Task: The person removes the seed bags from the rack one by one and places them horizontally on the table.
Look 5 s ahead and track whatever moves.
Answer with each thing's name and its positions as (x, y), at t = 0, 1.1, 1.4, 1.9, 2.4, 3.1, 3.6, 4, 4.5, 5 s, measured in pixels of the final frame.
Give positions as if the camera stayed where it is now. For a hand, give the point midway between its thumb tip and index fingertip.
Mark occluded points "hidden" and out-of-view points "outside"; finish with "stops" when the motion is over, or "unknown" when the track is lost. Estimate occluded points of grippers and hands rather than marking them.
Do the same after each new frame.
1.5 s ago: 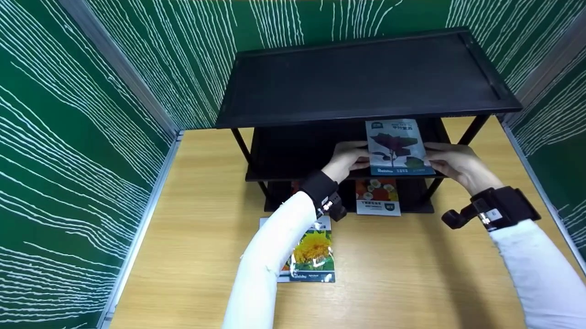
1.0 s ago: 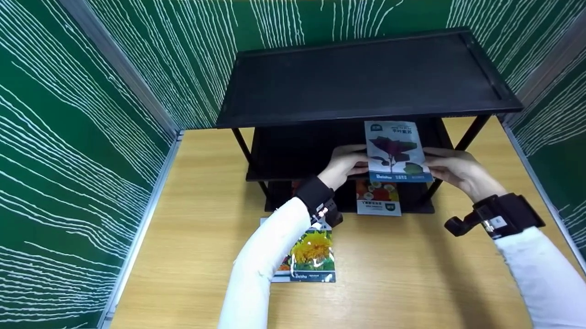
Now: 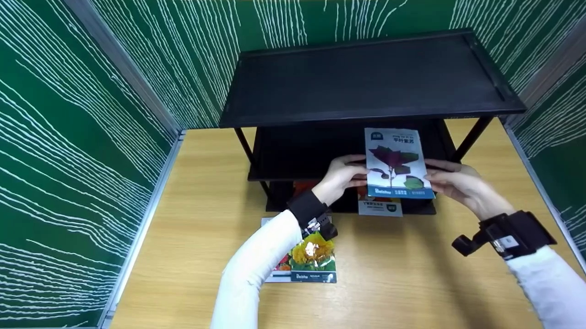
white seed bag with purple leaves: (397, 162) (386, 177) (383, 182) (377, 190) (371, 200) (366, 212) (360, 221) (357, 228) (352, 234) (349, 239)
left hand: (380, 163) (368, 178) (364, 183) (358, 191) (353, 202) (347, 214) (342, 223) (340, 230) (338, 235) (336, 240)
right hand: (438, 168) (426, 183) (423, 186) (418, 193) (411, 202) (405, 215) (399, 223) (394, 231) (388, 238) (385, 241)

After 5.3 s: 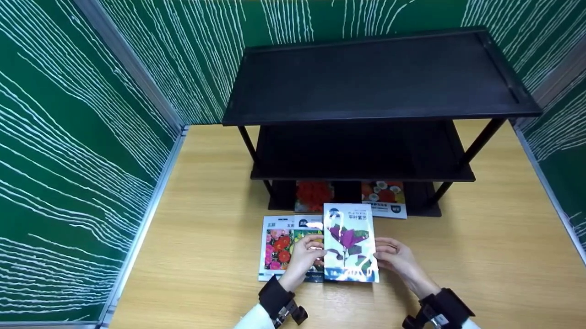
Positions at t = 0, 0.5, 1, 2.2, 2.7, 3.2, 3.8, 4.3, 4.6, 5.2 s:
left hand: (338, 242) (336, 243) (336, 246) (335, 249) (335, 249) (333, 248) (328, 235) (326, 217) (324, 207) (317, 192)
right hand: (385, 245) (381, 247) (382, 249) (379, 251) (379, 252) (380, 248) (368, 235) (361, 224) (358, 217) (355, 202)

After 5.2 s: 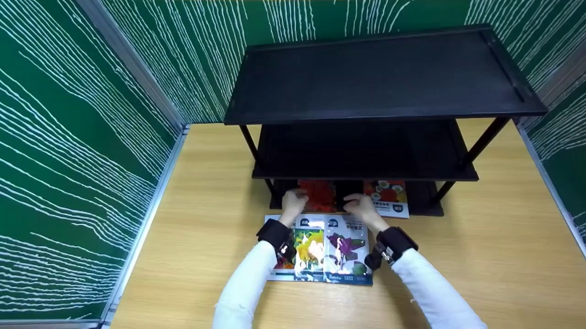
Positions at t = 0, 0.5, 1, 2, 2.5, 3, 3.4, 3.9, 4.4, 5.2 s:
dark green seed bag with red flowers: (317, 192) (317, 192) (317, 192) (318, 193) (320, 193) (325, 194) (327, 195) (332, 196) (337, 198) (346, 202)
left hand: (319, 191) (314, 186) (308, 185) unknown
right hand: (358, 201) (354, 194) (354, 188) (350, 190) (354, 190) (359, 192) (362, 192) (366, 192) (372, 195) (383, 202)

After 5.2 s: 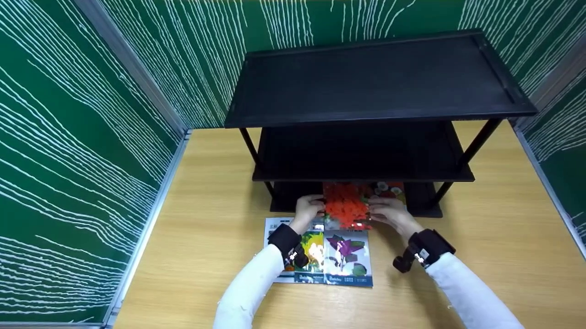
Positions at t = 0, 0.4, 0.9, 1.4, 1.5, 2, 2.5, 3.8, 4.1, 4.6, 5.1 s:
dark green seed bag with red flowers: (346, 204) (351, 209) (356, 214) (362, 221) (363, 223) (366, 232) (369, 238) (373, 250) stops
left hand: (335, 199) (340, 205) (345, 211) (350, 219) (350, 221) (354, 229) (357, 234) (360, 247) stops
right hand: (383, 204) (388, 210) (394, 219) (399, 228) (400, 230) (401, 240) (404, 246) (408, 258) (408, 259) stops

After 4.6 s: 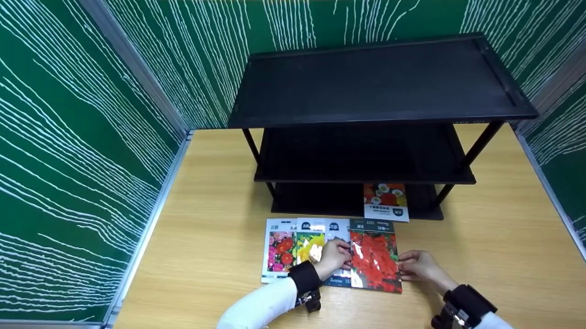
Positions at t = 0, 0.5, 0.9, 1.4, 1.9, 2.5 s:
left hand: (363, 251) (364, 251) (364, 249) (367, 235) (368, 224) (370, 212)
right hand: (411, 264) (413, 263) (413, 258) (417, 245) (419, 233) (422, 221)

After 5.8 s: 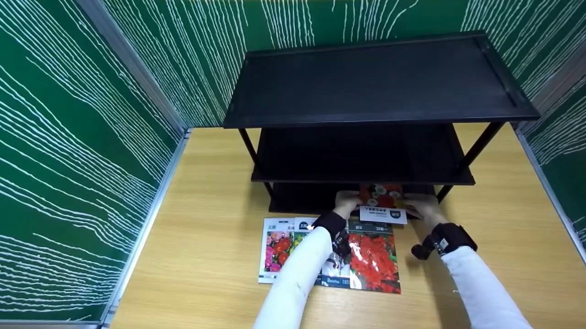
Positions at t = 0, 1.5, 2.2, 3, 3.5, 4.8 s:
seed bag with orange, white and yellow flowers: (382, 198) (390, 208) (394, 217) (402, 232) (406, 243) (409, 255)
left hand: (373, 197) (379, 206) (383, 215) (390, 232) (394, 242) (396, 253)
right hand: (413, 195) (425, 206) (428, 215) (434, 233) (441, 245) (443, 260)

